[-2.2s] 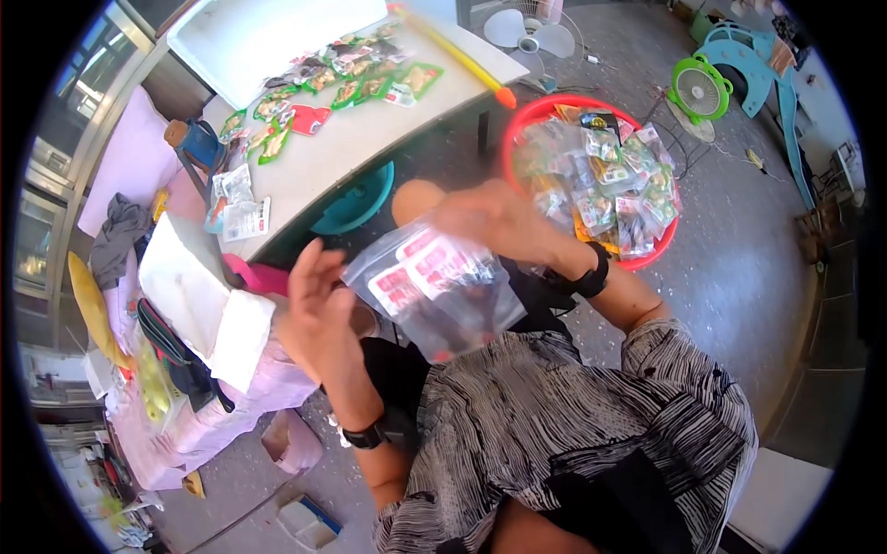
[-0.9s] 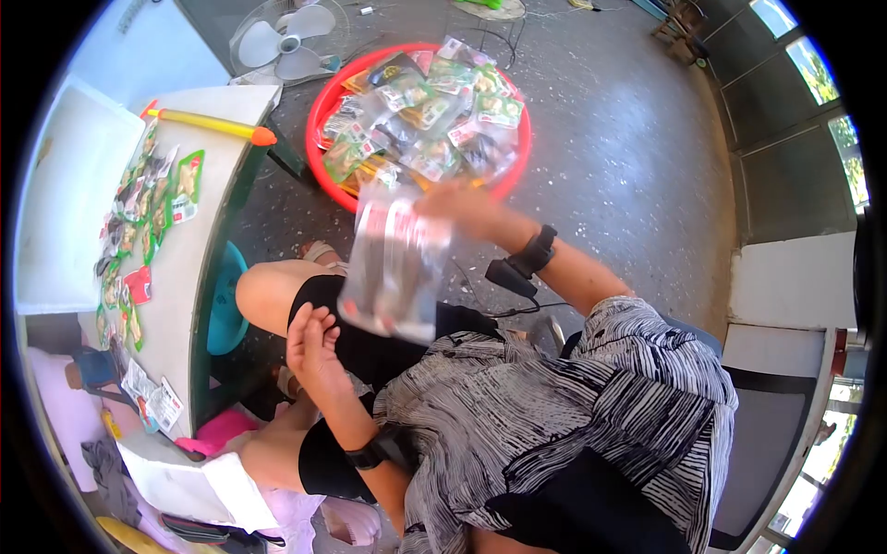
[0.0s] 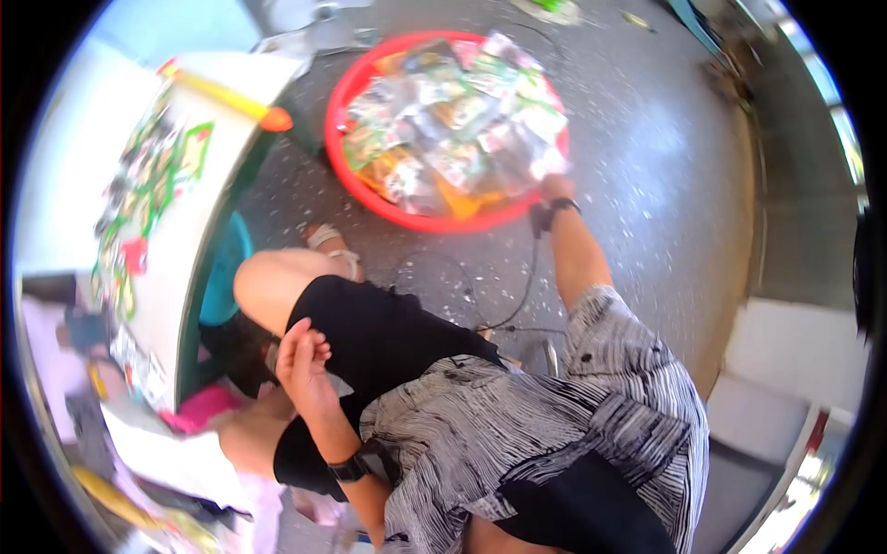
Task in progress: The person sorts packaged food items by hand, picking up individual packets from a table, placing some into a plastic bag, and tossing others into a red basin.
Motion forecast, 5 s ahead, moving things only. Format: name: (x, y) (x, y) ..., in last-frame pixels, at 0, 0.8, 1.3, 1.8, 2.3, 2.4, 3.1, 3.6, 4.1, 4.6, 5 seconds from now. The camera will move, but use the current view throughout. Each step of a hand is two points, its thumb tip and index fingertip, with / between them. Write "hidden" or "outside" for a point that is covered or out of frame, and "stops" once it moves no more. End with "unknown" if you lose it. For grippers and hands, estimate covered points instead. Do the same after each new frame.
clear bag of dark snack packets: (527, 145) (515, 153) (511, 154) hidden hidden hidden hidden hidden hidden hidden hidden
clear plastic zip bag: hidden hidden hidden hidden hidden hidden (131, 331) (143, 330) stops
green snack packet: (147, 211) (147, 211) (147, 211) (147, 211) (147, 211) (147, 211) (147, 211) (147, 211) (147, 211) (147, 211) (154, 234)
left hand: (303, 335)/(303, 320) (317, 324)/(321, 313) (222, 439)/(217, 429) (196, 456)/(193, 458) (192, 458)/(194, 460) (180, 470)/(183, 470) (156, 341)/(153, 341) (144, 362)/(144, 363) (170, 348)/(159, 336) (172, 335)/(162, 328) (167, 332)/(160, 325)
right hand: (545, 185)/(548, 186) (539, 144)/(557, 144) (521, 142)/(536, 141) (341, 130)/(341, 120) (172, 389)/(167, 385) (175, 396)/(172, 391) (143, 314)/(152, 317) (165, 313)/(171, 300) (159, 293)/(154, 285) (149, 229)/(152, 230) (160, 216)/(146, 216)

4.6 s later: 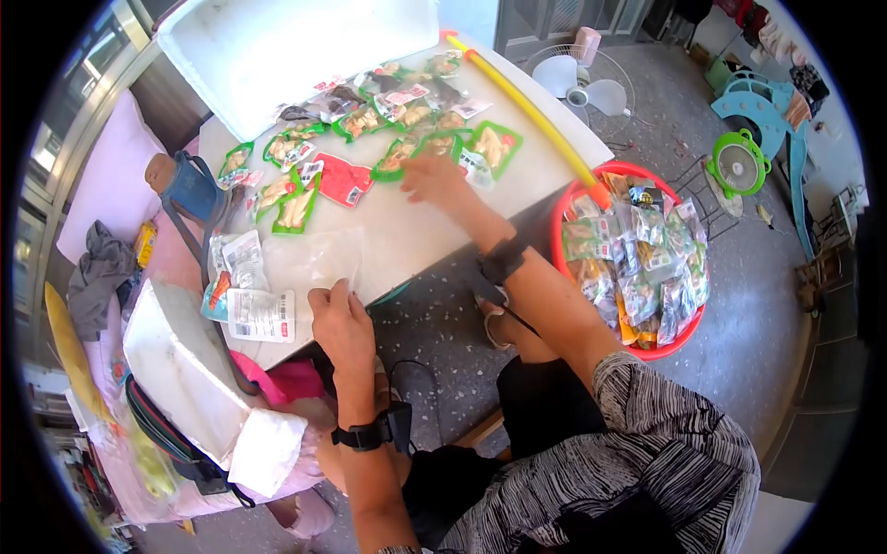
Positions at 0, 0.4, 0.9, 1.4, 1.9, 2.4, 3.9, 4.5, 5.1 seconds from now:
clear plastic zip bag: (316, 260) (317, 260) (308, 266) (322, 265) (330, 260) (331, 255) (319, 265) (314, 274) (307, 278)
green snack packet: (398, 157) (389, 182) (390, 227) (378, 270) (333, 255) (321, 254) (313, 259) (297, 264) (289, 264)
green snack packet: (441, 145) (441, 145) (441, 145) (441, 145) (441, 145) (416, 158) (394, 274) (343, 269) (317, 279)
left hand: (350, 299)/(343, 282) (348, 291)/(342, 277) (333, 291)/(326, 277) (362, 293)/(360, 269) (366, 290)/(365, 268) (365, 294)/(363, 275) (357, 296)/(353, 283) (354, 295)/(345, 285) (341, 305)/(337, 302)
right hand: (404, 176)/(399, 178) (424, 175)/(408, 160) (412, 210)/(411, 220) (385, 248)/(381, 247) (376, 257)/(369, 250) (415, 171)/(422, 146) (402, 272)/(399, 261) (364, 283)/(359, 270) (347, 275)/(355, 286)

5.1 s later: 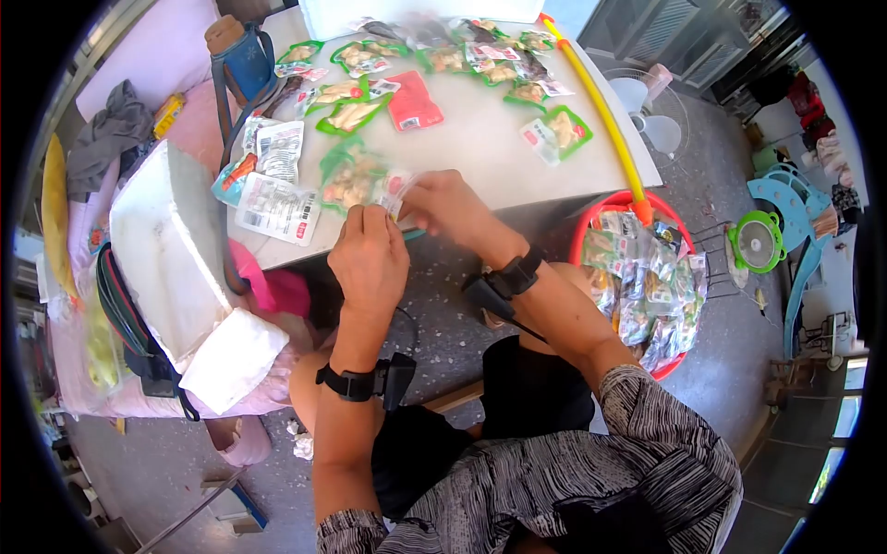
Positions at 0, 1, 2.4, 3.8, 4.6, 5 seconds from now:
clear plastic zip bag: (358, 180) (388, 177) (360, 182) (370, 182) (401, 179) (553, 364)
green snack packet: (342, 159) (370, 157) (346, 159) hidden hidden hidden
green snack packet: (531, 93) (530, 97) (457, 196) (362, 186) hidden hidden
left hand: (386, 219)/(384, 214) (403, 220)/(401, 214) (399, 214)/(399, 210) (410, 225)/(413, 216) (382, 221)/(388, 207) (427, 328)/(427, 332)
right hand: (400, 192)/(402, 206) (522, 131)/(534, 115) (482, 169)/(476, 173) (400, 189)/(407, 212) (442, 151)/(436, 152) (524, 325)/(534, 312)

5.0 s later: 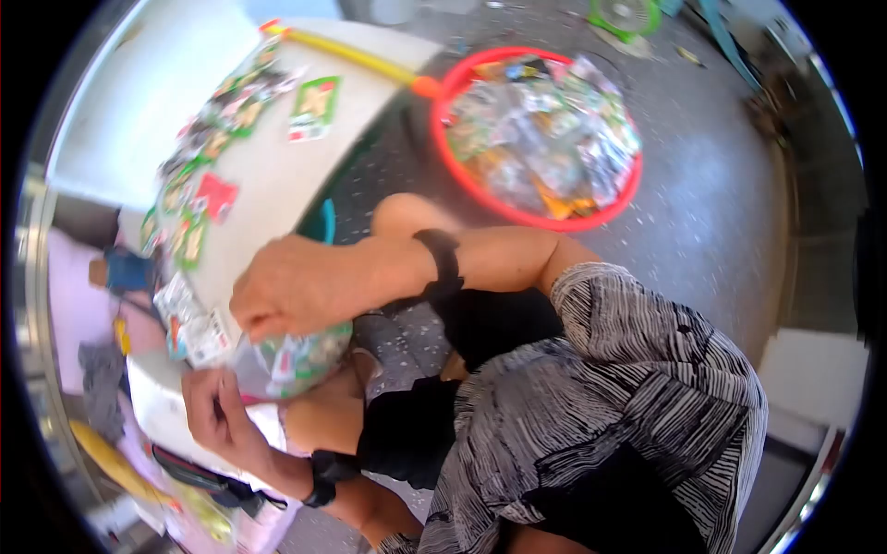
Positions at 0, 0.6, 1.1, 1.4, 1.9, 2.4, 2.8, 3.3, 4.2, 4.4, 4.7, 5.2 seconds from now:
clear plastic zip bag: (294, 353) (528, 175) (498, 169) (474, 192) stops
clear plastic zip bag: hidden hidden hidden hidden hidden (196, 414) (227, 279) (225, 274) (212, 268) (206, 282) (213, 282) (229, 280)
left hand: (227, 378)/(227, 381) (318, 355)/(309, 344) (280, 379)/(278, 370) (241, 436)/(233, 434) (231, 424)/(228, 426) (184, 406)/(193, 405) (224, 282)/(220, 284) (242, 278)/(238, 282) (236, 290)/(222, 279) (209, 313)/(198, 302) (244, 302)/(239, 295) (260, 292)/(259, 289)
right hand: (266, 337)/(274, 318) (545, 145)/(534, 153) (513, 160)/(519, 168) (349, 187)/(336, 189) (199, 324)/(208, 328) (222, 329)/(233, 328) (224, 266)/(234, 272) (221, 281)/(236, 274) (235, 243)/(227, 240) (238, 261)/(224, 248) (222, 234)/(217, 210) (206, 228)/(184, 221)

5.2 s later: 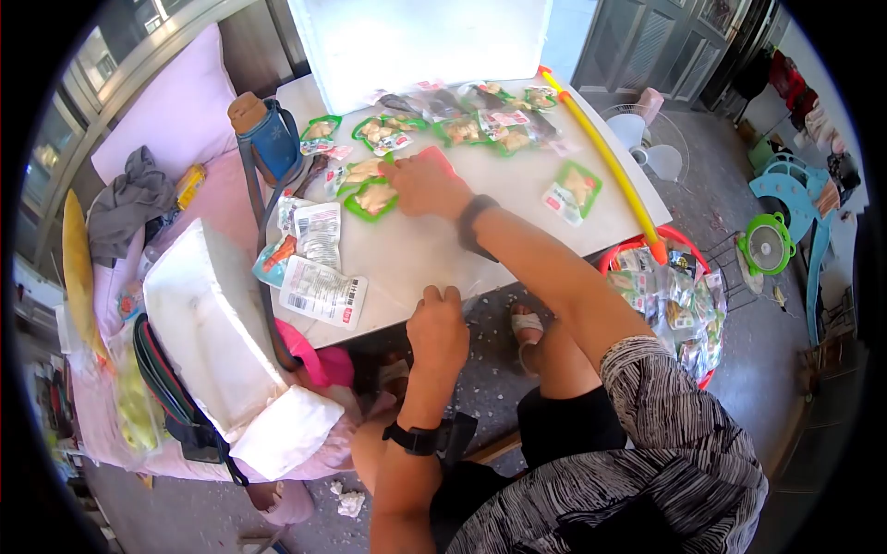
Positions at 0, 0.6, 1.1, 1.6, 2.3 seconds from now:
clear plastic zip bag: (423, 270) (413, 262) (428, 248) (450, 250) (440, 249)
green snack packet: (374, 197) (430, 196) (516, 281) (498, 275) (497, 275)
left hand: (450, 307)/(450, 303) (446, 292)/(445, 294) (447, 272)/(444, 270) (478, 283)/(477, 261) (457, 283)/(457, 263)
right hand: (406, 195)/(387, 168) (442, 184)/(442, 189) (529, 288)/(536, 294) (504, 267)/(500, 269) (510, 274)/(504, 274)

